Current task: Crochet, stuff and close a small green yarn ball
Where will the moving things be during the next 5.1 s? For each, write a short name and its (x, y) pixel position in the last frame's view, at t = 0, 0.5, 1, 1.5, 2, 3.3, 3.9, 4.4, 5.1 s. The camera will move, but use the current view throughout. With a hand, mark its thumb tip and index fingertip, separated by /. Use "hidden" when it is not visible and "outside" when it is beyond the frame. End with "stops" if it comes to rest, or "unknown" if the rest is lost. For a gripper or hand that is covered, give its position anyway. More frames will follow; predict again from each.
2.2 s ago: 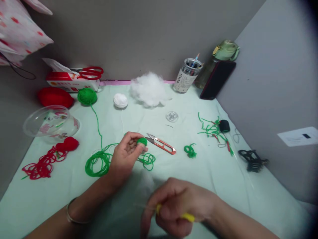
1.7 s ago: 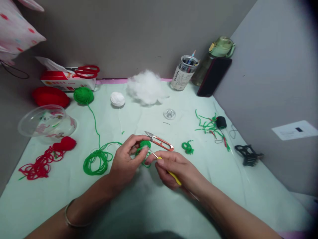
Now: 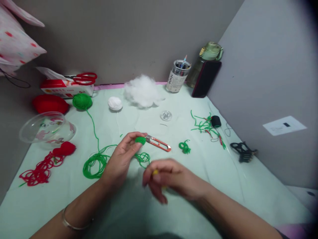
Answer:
small green crochet ball: (140, 141) (148, 146) (151, 150) (148, 153) (140, 143) (145, 150) (138, 141) (150, 149) (146, 148)
yellow-handled crochet hook: (156, 173) (165, 157) (171, 155) (171, 164) (160, 146) (153, 163) hidden hidden (179, 164)
left hand: (142, 140)/(142, 137) (151, 148)/(149, 142) (155, 152)/(154, 146) (152, 152)/(151, 148) (144, 143)/(141, 139) (146, 152)/(146, 147) (140, 140)/(141, 137) (152, 150)/(155, 145) (150, 149)/(147, 144)
right hand: (151, 179)/(145, 186) (150, 156)/(155, 162) (151, 152)/(160, 159) (153, 161)/(158, 170) (163, 146)/(157, 151) (151, 163)/(151, 171) (172, 163)/(163, 158) (156, 151)/(158, 163) (157, 165)/(163, 171)

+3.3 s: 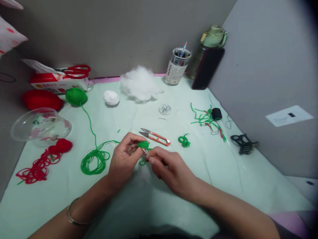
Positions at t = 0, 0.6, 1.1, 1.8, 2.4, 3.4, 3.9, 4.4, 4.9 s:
small green crochet ball: (143, 145) (135, 136) (148, 144) (144, 143) (158, 135) (159, 157) (159, 157) (157, 154) (158, 141)
yellow-handled crochet hook: (151, 159) hidden hidden (178, 159) stops
wad of white stuffing: (143, 175) (143, 175) (143, 175) (143, 175) hidden (155, 148) (159, 146) (134, 145) (141, 142)
small white stuffing tuft: hidden hidden hidden hidden hidden (132, 150) (123, 117) stops
left hand: (144, 147)/(144, 142) (137, 136)/(139, 132) (150, 145)/(153, 140) (148, 144)/(145, 139) (150, 163)/(141, 162) (148, 150)/(138, 153) (144, 143)/(139, 132) (137, 140)/(138, 138) (142, 140)/(138, 140)
right hand: (149, 158)/(149, 166) (171, 158)/(161, 152) (154, 146)/(156, 158) (155, 161)/(161, 167) (163, 138)/(162, 144) (163, 142)/(168, 139) (159, 148)/(159, 139) (164, 154)/(151, 155) (162, 136)/(151, 144)

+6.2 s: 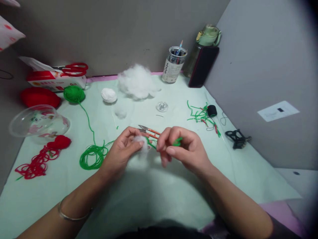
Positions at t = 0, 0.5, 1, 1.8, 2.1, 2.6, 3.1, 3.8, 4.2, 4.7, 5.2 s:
wad of white stuffing: (141, 144) (145, 146) (138, 136) (143, 146) (139, 145) (141, 146) (146, 150) (144, 149) (141, 152) (138, 156) (143, 152)
left hand: (146, 140)/(141, 137) (149, 143)/(144, 143) (140, 132)/(139, 138) (149, 142)/(147, 136) (148, 143)/(147, 139) (146, 144)/(145, 138) (150, 142)/(148, 137) (146, 142)/(145, 141) (145, 140)/(143, 139) (142, 142)/(140, 142) (146, 142)/(144, 142)
right hand: (159, 148)/(168, 151) (150, 146)/(156, 151) (151, 144)/(155, 152) (151, 146)/(152, 152) (149, 150)/(153, 160) (144, 144)/(149, 153) (150, 144)/(155, 152) (147, 148)/(152, 155) (147, 149)/(149, 156) (145, 157)/(155, 158) (146, 147)/(149, 155)

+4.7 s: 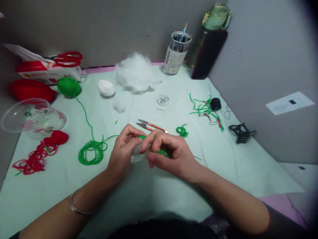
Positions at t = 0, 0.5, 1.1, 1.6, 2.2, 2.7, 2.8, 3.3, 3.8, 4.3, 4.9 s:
small green crochet ball: (142, 138) (146, 139) (144, 140) (148, 134) (147, 137) (147, 134) (147, 135) (142, 138) (146, 136) (144, 139) (142, 138)
wad of white stuffing: (138, 151) (143, 148) (137, 141) (142, 142) (141, 139) (145, 139) (144, 141) (141, 143) (146, 144) (142, 146) (142, 146)
left hand: (141, 137)/(139, 137) (146, 137)/(144, 137) (146, 138)/(143, 137) (148, 147)/(152, 131) (147, 139)/(146, 133) (146, 135)/(144, 132) (144, 133)/(144, 133) (144, 136)/(141, 134) (146, 137)/(142, 135) (144, 138)/(138, 139) (147, 137)/(137, 136)
right hand: (145, 153)/(155, 155) (146, 143)/(149, 151) (144, 147)/(147, 155) (146, 134)/(154, 149) (146, 139)/(153, 154) (145, 138)/(158, 150) (145, 140)/(159, 150) (144, 149)/(147, 158) (148, 140)/(160, 150) (145, 145)/(154, 153) (147, 147)/(154, 155)

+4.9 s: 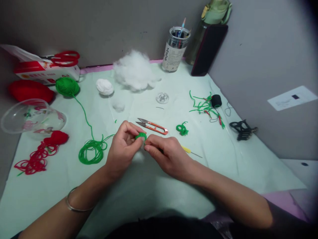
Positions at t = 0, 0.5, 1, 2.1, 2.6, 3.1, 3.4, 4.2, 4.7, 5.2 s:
small green crochet ball: (141, 137) (148, 136) (143, 139) (147, 136) (145, 136) (145, 136) (146, 134) (146, 136) stops
wad of white stuffing: (142, 145) (146, 141) hidden (145, 142) hidden hidden hidden (145, 136) hidden hidden
left hand: (147, 136)/(136, 134) (146, 133)/(146, 134) (150, 138)/(145, 135) (149, 136)/(145, 135) (149, 136)/(144, 135) (148, 135)/(142, 135) (149, 135)/(146, 132) (151, 136)/(147, 135) (150, 138)/(142, 134) (149, 137)/(145, 133)
right hand: (147, 146)/(153, 153) (149, 140)/(154, 146) (148, 145)/(152, 152) (147, 140)/(153, 144) (150, 140)/(151, 147) (146, 140)/(150, 145) (148, 137)/(156, 142) (148, 136)/(154, 142) (144, 139)/(152, 146) (145, 137)/(152, 145)

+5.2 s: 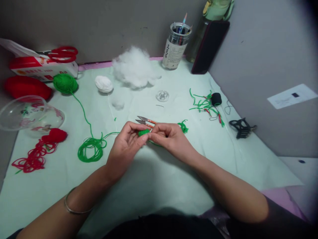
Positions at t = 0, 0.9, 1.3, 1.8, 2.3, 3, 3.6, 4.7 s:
small green crochet ball: (144, 133) (145, 133) (141, 137) (135, 132) (135, 128) (140, 138) (139, 140) (144, 145)
yellow-handled crochet hook: (188, 149) (188, 149) (188, 149) (188, 149) (171, 142) (166, 117) (171, 120) (175, 118)
left hand: (150, 134)/(145, 130) (148, 132)/(145, 131) (146, 137)/(141, 133) (136, 129)/(142, 125) (137, 126)/(138, 123) (143, 133)/(147, 132) (144, 135)/(146, 129) (149, 140)/(153, 132)
right hand: (145, 135)/(152, 142) (147, 136)/(155, 139) (146, 145)/(152, 149) (176, 121)/(173, 115) (170, 136)/(168, 141) (167, 117)/(167, 116) (168, 123)/(168, 119) (172, 119)/(173, 116)

